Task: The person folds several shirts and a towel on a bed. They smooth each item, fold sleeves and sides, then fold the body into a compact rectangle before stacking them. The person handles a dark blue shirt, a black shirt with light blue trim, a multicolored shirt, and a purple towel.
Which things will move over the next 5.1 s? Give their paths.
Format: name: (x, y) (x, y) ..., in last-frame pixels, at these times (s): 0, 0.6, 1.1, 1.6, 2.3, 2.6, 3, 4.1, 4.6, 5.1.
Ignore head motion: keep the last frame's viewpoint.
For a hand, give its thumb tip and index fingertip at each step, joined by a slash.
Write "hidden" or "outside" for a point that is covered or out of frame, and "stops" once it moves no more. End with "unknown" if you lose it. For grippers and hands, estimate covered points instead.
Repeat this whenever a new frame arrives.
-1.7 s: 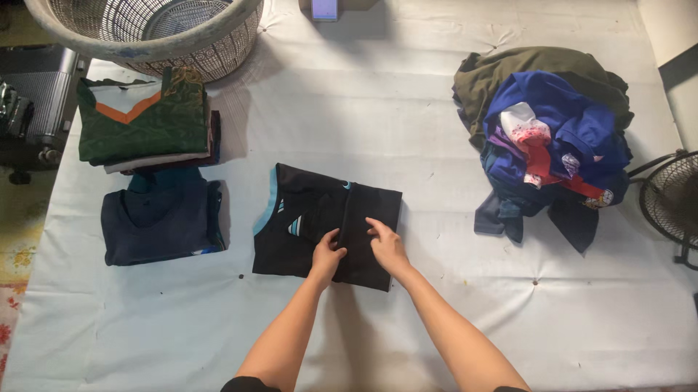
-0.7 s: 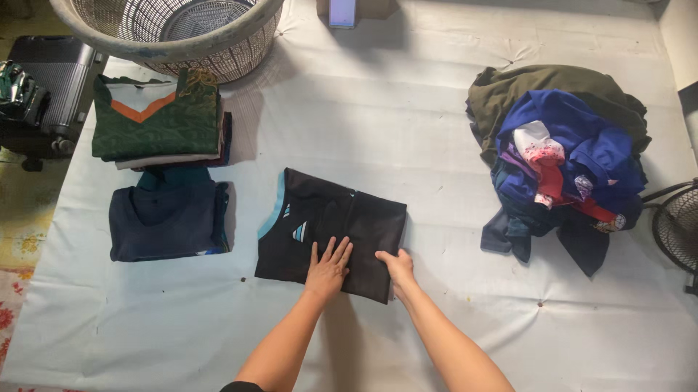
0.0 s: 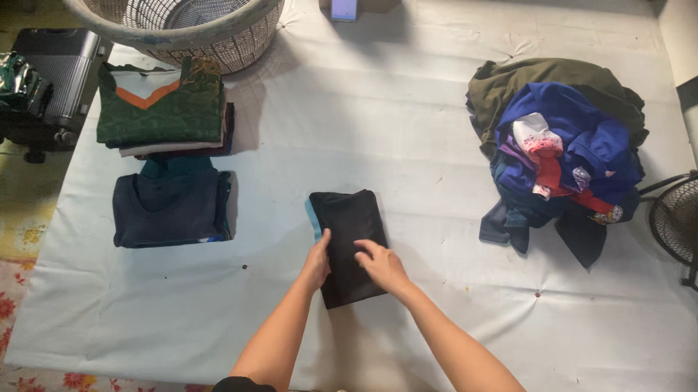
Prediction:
black shirt with light blue trim: (350, 246) (351, 243) (353, 244) (350, 245) (354, 244) (355, 241) (367, 234) (369, 242) (370, 245) (337, 242)
left hand: (330, 232)/(334, 235) (355, 273)/(344, 234) (340, 270)/(348, 230) (352, 295)/(349, 236) (352, 288)/(339, 242) (341, 295)/(333, 249) (353, 265)/(338, 240) (325, 253)/(320, 247) (334, 262)/(324, 255) (308, 252)/(301, 244)
right hand: (361, 256)/(360, 242) (388, 217)/(378, 197) (388, 209)/(383, 202) (359, 216)/(368, 192) (365, 233)/(373, 206) (364, 240)/(377, 238) (373, 233)/(380, 216) (412, 248)/(422, 250) (400, 251)/(404, 251) (365, 231)/(368, 223)

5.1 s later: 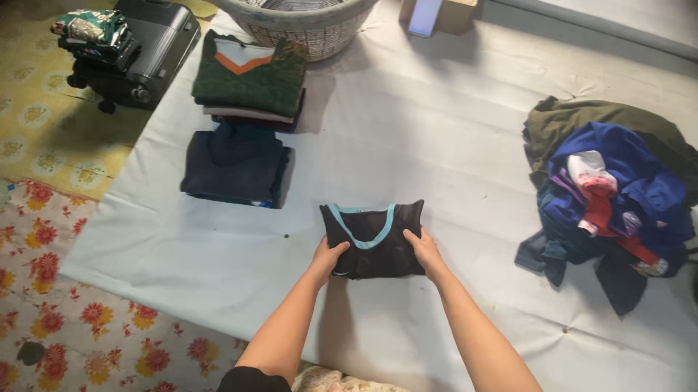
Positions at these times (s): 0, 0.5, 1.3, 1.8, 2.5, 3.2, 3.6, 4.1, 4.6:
black shirt with light blue trim: (373, 241) (262, 162) (246, 171) (238, 163) stops
blue, red and purple multicolored shirt: (614, 185) (614, 185) (614, 185) (614, 185) (614, 185) (614, 185) (614, 185) (538, 215) (510, 228)
left hand: (348, 243)/(340, 235) (220, 166)/(215, 152) (204, 181)/(193, 171) (213, 172)/(205, 152) (369, 217)/(380, 200) (472, 225)/(486, 210) (466, 222)/(477, 207) (460, 221)/(472, 206) (452, 222)/(463, 209)
right hand: (406, 233)/(408, 227) (297, 168)/(300, 155) (271, 175)/(283, 165) (307, 185)/(311, 172) (446, 231)/(449, 221) (551, 238)/(558, 225) (550, 229)/(567, 211) (493, 259)/(486, 262) (559, 218)/(571, 216)

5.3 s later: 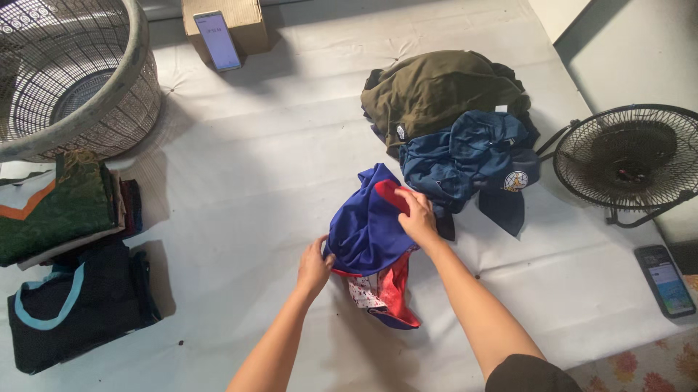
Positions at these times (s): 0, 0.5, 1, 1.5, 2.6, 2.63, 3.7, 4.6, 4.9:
blue, red and purple multicolored shirt: (373, 240) (369, 244) (339, 251) (330, 260) (321, 265) (317, 264) (274, 221) (297, 220) (301, 221)
left hand: (332, 256)/(323, 236) (312, 249)/(307, 248) (311, 274)/(306, 250) (298, 285)/(303, 273) (219, 239)/(225, 234) (212, 239)/(219, 234) (151, 220)/(152, 200) (232, 310)/(232, 293) (241, 310)/(245, 298)
right hand: (401, 213)/(400, 190) (397, 225)/(394, 219) (373, 227)/(369, 215) (369, 236)/(372, 234) (343, 246)/(348, 242) (345, 250)/(348, 244) (387, 182)/(375, 154) (394, 270)/(383, 258) (405, 270)/(393, 263)

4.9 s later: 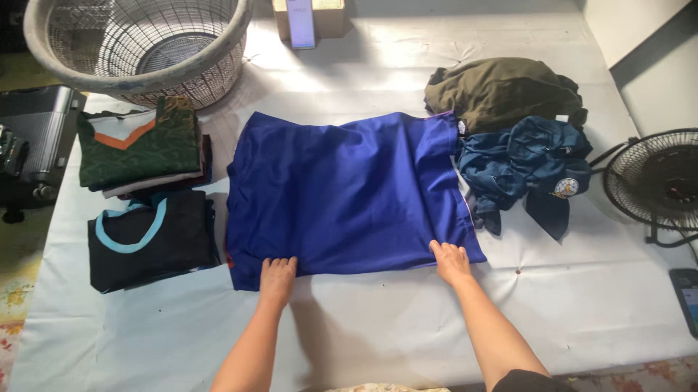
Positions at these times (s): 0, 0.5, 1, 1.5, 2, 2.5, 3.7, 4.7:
blue, red and purple multicolored shirt: (349, 197) (342, 207) (341, 197) (340, 198) (349, 211) stops
left hand: (289, 269)/(293, 258) (263, 276)/(265, 271) (290, 241)/(295, 223) (326, 256)/(328, 250) (320, 259)/(324, 255) (224, 271)/(230, 252) (244, 270)/(231, 250) (240, 270)/(238, 256)
right hand: (444, 257)/(434, 249) (469, 252)/(467, 254) (463, 223)/(472, 208) (455, 242)/(452, 236) (454, 245)/(453, 243) (354, 243)/(349, 242) (348, 232)/(344, 231) (313, 216)/(309, 210)

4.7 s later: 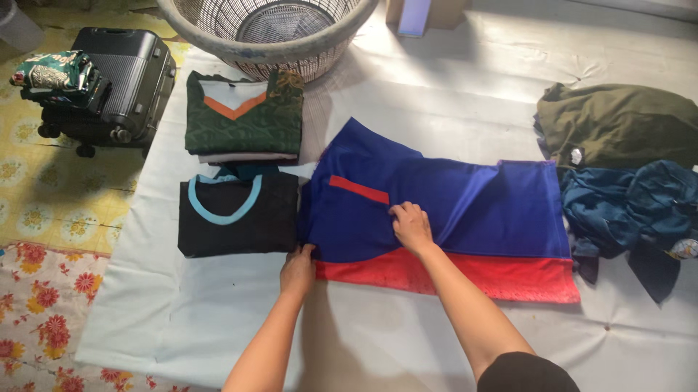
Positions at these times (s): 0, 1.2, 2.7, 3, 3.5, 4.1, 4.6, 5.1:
blue, red and purple multicolored shirt: (434, 222) (431, 221) (427, 220) (425, 215) (426, 215) (428, 233) (417, 241) (424, 245)
left hand: (312, 261)/(312, 247) (309, 251)/(308, 237) (368, 170)/(373, 163) (373, 169)/(381, 148) (378, 157)/(382, 150) (367, 206)/(374, 195) (352, 233)/(363, 219) (327, 254)/(329, 235)
right hand: (396, 220)/(392, 213) (386, 236)/(364, 224) (502, 202)/(496, 187) (506, 189)/(500, 170) (510, 165)/(501, 152) (541, 226)/(541, 222) (543, 254)/(537, 249) (432, 217)/(427, 211)

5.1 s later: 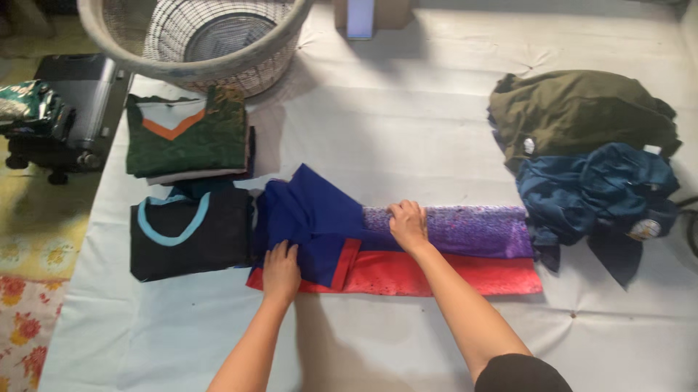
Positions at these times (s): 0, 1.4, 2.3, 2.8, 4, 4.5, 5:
left hand: (292, 263)/(293, 244) (284, 247)/(276, 230) (310, 256)/(315, 247) (365, 249)/(368, 247) (312, 205)/(317, 194) (296, 194)/(296, 184) (345, 238)/(342, 212)
right hand: (393, 218)/(388, 212) (354, 242)/(345, 225) (427, 245)/(422, 242) (484, 244)/(486, 242) (448, 212)/(446, 202) (461, 200)/(464, 188) (474, 221)/(485, 198)

